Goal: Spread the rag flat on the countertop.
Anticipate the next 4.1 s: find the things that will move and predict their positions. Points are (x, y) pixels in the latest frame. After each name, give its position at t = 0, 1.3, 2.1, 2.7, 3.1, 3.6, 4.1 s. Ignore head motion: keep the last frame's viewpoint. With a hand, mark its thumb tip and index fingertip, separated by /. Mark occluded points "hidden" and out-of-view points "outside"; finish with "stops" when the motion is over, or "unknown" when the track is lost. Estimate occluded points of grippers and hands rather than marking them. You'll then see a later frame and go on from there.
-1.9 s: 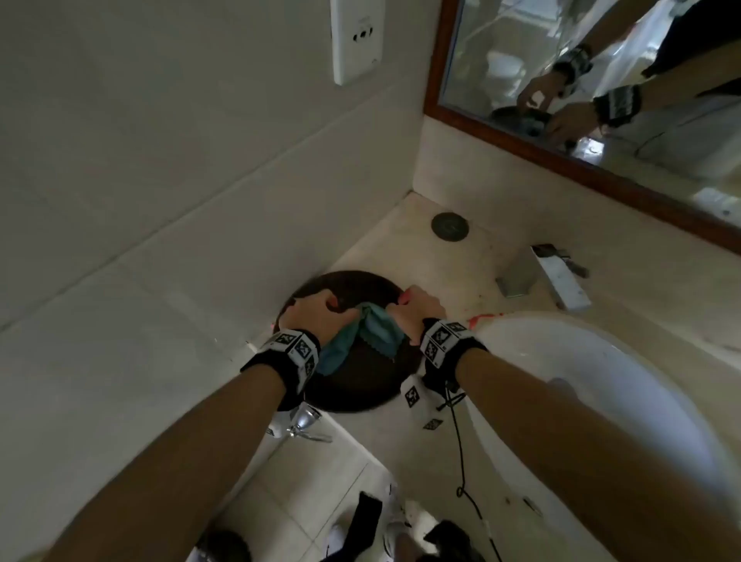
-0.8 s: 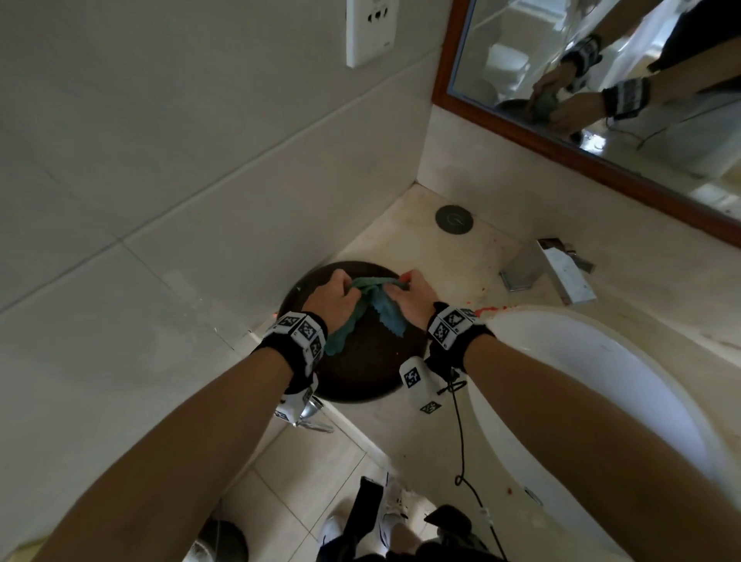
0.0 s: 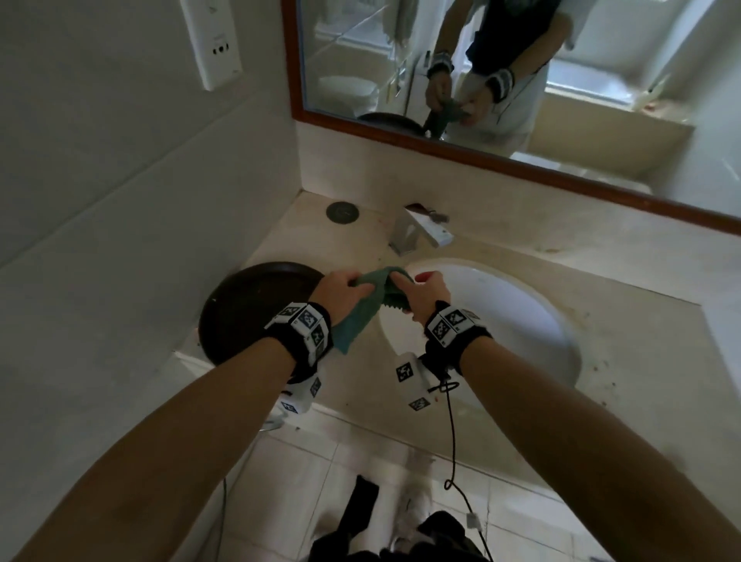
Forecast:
green rag: (373, 295) (553, 330) (566, 351) (607, 374) (631, 410) (620, 394) (600, 388)
left hand: (372, 286)/(364, 293) (530, 309)/(517, 300) (551, 318)/(544, 325) (580, 375)/(573, 379) (604, 373)/(600, 378) (587, 347)/(586, 346) (572, 341)/(574, 342)
right hand: (390, 269)/(411, 284) (557, 279)/(550, 287) (586, 295)/(577, 297) (652, 318)/(639, 323) (715, 372)/(702, 377) (700, 350)/(680, 363) (600, 359)/(613, 340)

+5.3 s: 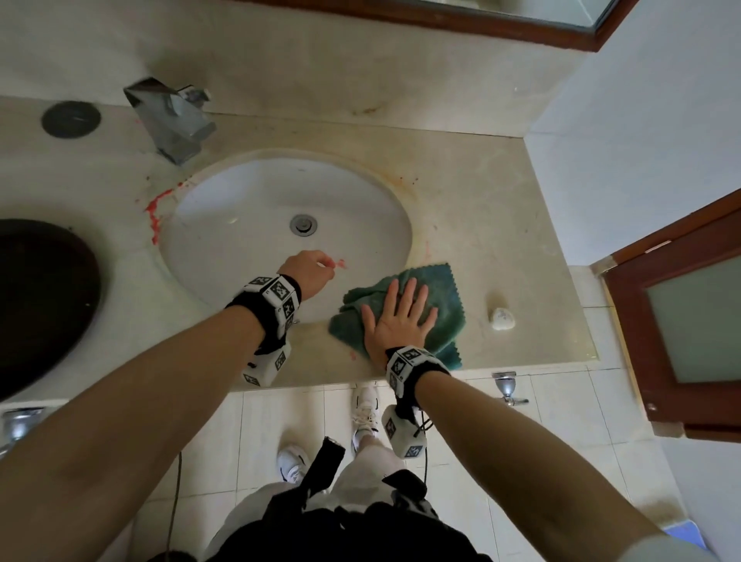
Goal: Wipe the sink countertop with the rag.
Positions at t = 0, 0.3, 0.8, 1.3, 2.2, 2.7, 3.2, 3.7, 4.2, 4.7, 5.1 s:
green rag: (403, 313) (408, 301) (432, 236) (433, 256) (418, 210) (416, 201) (429, 230) (403, 191) (370, 162) (412, 192) (407, 190)
left hand: (334, 272)/(337, 270) (338, 261)/(342, 260) (350, 229)/(353, 229) (360, 228)/(354, 223) (337, 199)/(329, 208) (332, 190)/(323, 194) (338, 192)/(331, 194) (309, 192)/(302, 197) (283, 193)/(277, 200) (314, 183)/(310, 192) (308, 175)/(306, 181)
right hand: (366, 304)/(396, 281) (379, 292)/(397, 267) (405, 229)/(415, 204) (405, 251)/(419, 228) (393, 197)/(406, 173) (393, 197)/(401, 175) (405, 226)/(420, 202) (375, 183)/(390, 156) (337, 162)/(337, 139) (389, 197)/(394, 172) (383, 191)/(394, 164)

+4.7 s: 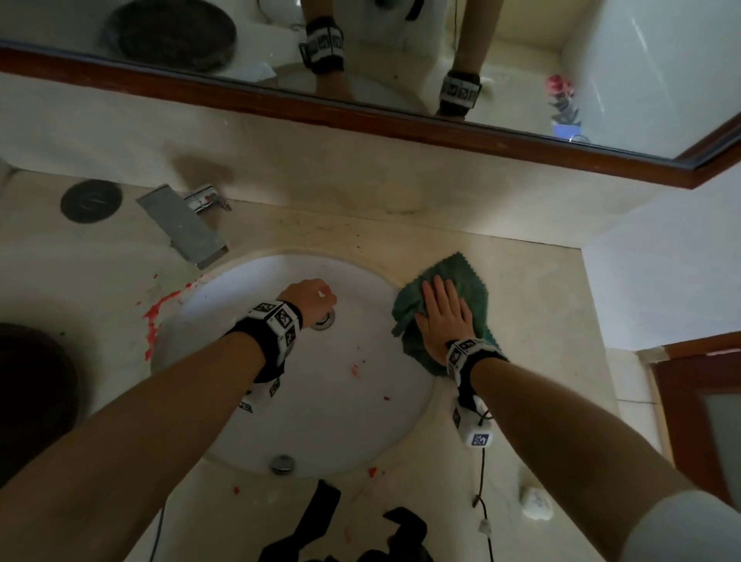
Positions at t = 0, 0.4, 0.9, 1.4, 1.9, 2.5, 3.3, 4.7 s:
green rag: (443, 311) (439, 306) (391, 260) (341, 242) (377, 257) (402, 267) (293, 242) (140, 327)
left hand: (333, 295)/(329, 298) (328, 286)/(326, 287) (281, 285)/(280, 284) (250, 281)/(254, 281) (280, 276)/(283, 279) (267, 281)/(270, 284) (147, 281)/(156, 283) (39, 338)/(51, 344)
right hand: (417, 313)/(426, 282) (411, 304)/(428, 272) (359, 261)/(372, 229) (302, 251)/(298, 222) (351, 265)/(347, 239) (368, 264)/(369, 239) (245, 259)/(239, 237) (118, 371)/(116, 342)

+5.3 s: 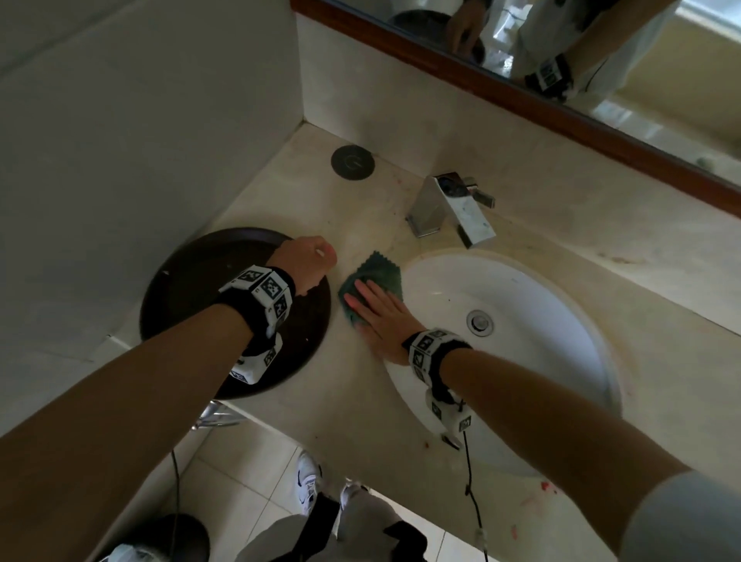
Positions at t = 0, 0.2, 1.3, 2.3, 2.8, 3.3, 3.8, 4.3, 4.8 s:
green rag: (373, 290) (383, 270) (365, 326) (362, 264) (361, 317) (406, 419) (474, 479) (553, 500) (582, 487)
left hand: (334, 251)/(333, 260) (328, 251)/(326, 261) (322, 305)/(325, 310) (322, 261)/(322, 269) (320, 298)/(320, 302) (357, 349)/(355, 348) (421, 381)/(419, 377) (479, 392)/(475, 388) (508, 379)/(502, 378)
right hand: (358, 319)/(348, 291) (362, 289)/(354, 264) (344, 357)/(346, 325) (338, 292)/(330, 264) (336, 353)/(334, 320) (357, 432)/(362, 384) (416, 463)/(419, 422) (493, 490)/(488, 448) (534, 452)/(573, 434)

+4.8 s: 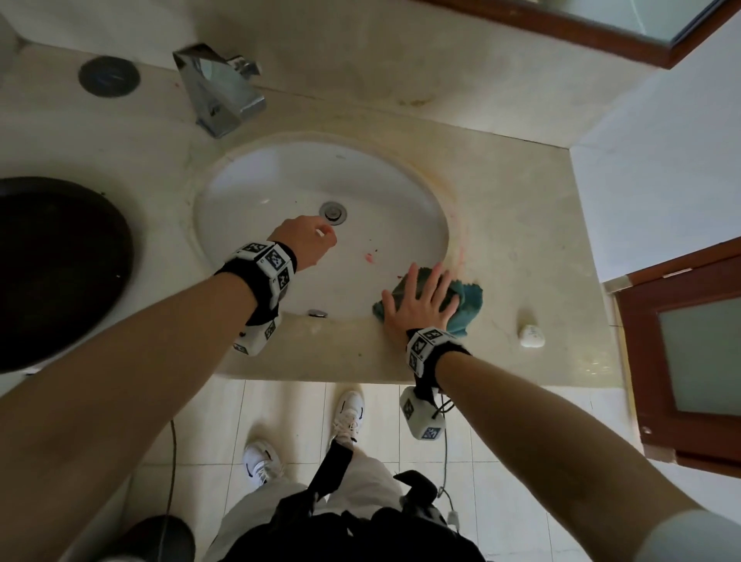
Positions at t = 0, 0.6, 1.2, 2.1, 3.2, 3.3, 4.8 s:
green rag: (431, 301) (434, 318) (462, 243) (465, 275) (458, 212) (460, 228) (420, 169)
left hand: (334, 235)/(334, 238) (340, 252)/(339, 256) (374, 221)/(367, 225) (390, 230)/(385, 235) (361, 209)/(355, 218) (363, 211)/(356, 221) (340, 181)/(335, 189)
right hand: (387, 292)/(416, 265) (396, 307)/(435, 293) (431, 246)/(447, 218) (430, 261)/(463, 274) (436, 227)/(450, 200) (434, 245)/(454, 214) (410, 181)/(419, 153)

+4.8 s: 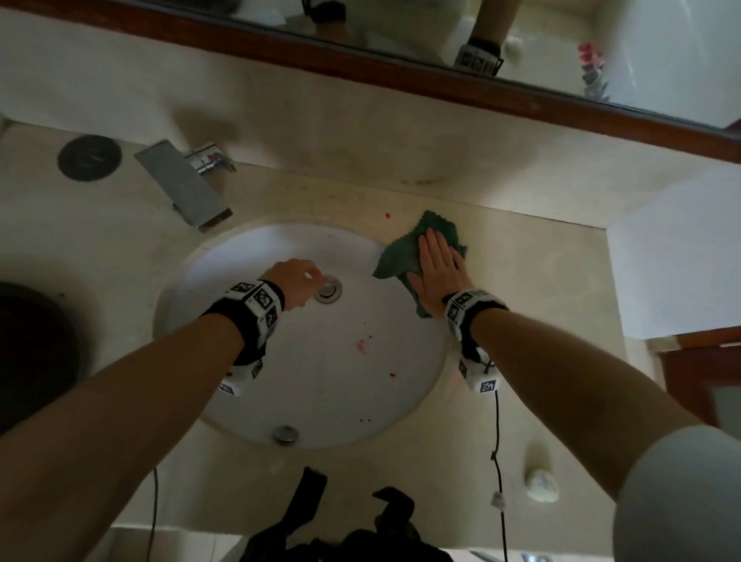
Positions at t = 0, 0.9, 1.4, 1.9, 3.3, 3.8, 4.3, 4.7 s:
green rag: (421, 257) (449, 386) (457, 275) (458, 295) (412, 239) (365, 217) (393, 235) (430, 262)
left hand: (325, 278)/(321, 282) (361, 333)/(357, 331) (350, 289)/(345, 301) (350, 304)/(347, 310) (314, 266)/(313, 272) (283, 263)/(286, 271) (285, 262)/(287, 267) (316, 261)/(313, 265)
right hand: (409, 272)/(423, 238) (433, 395)/(455, 359) (452, 283)/(463, 254) (447, 306)/(464, 278) (392, 258)/(418, 215) (351, 231)/(356, 196) (385, 257)/(376, 228) (424, 271)/(443, 231)

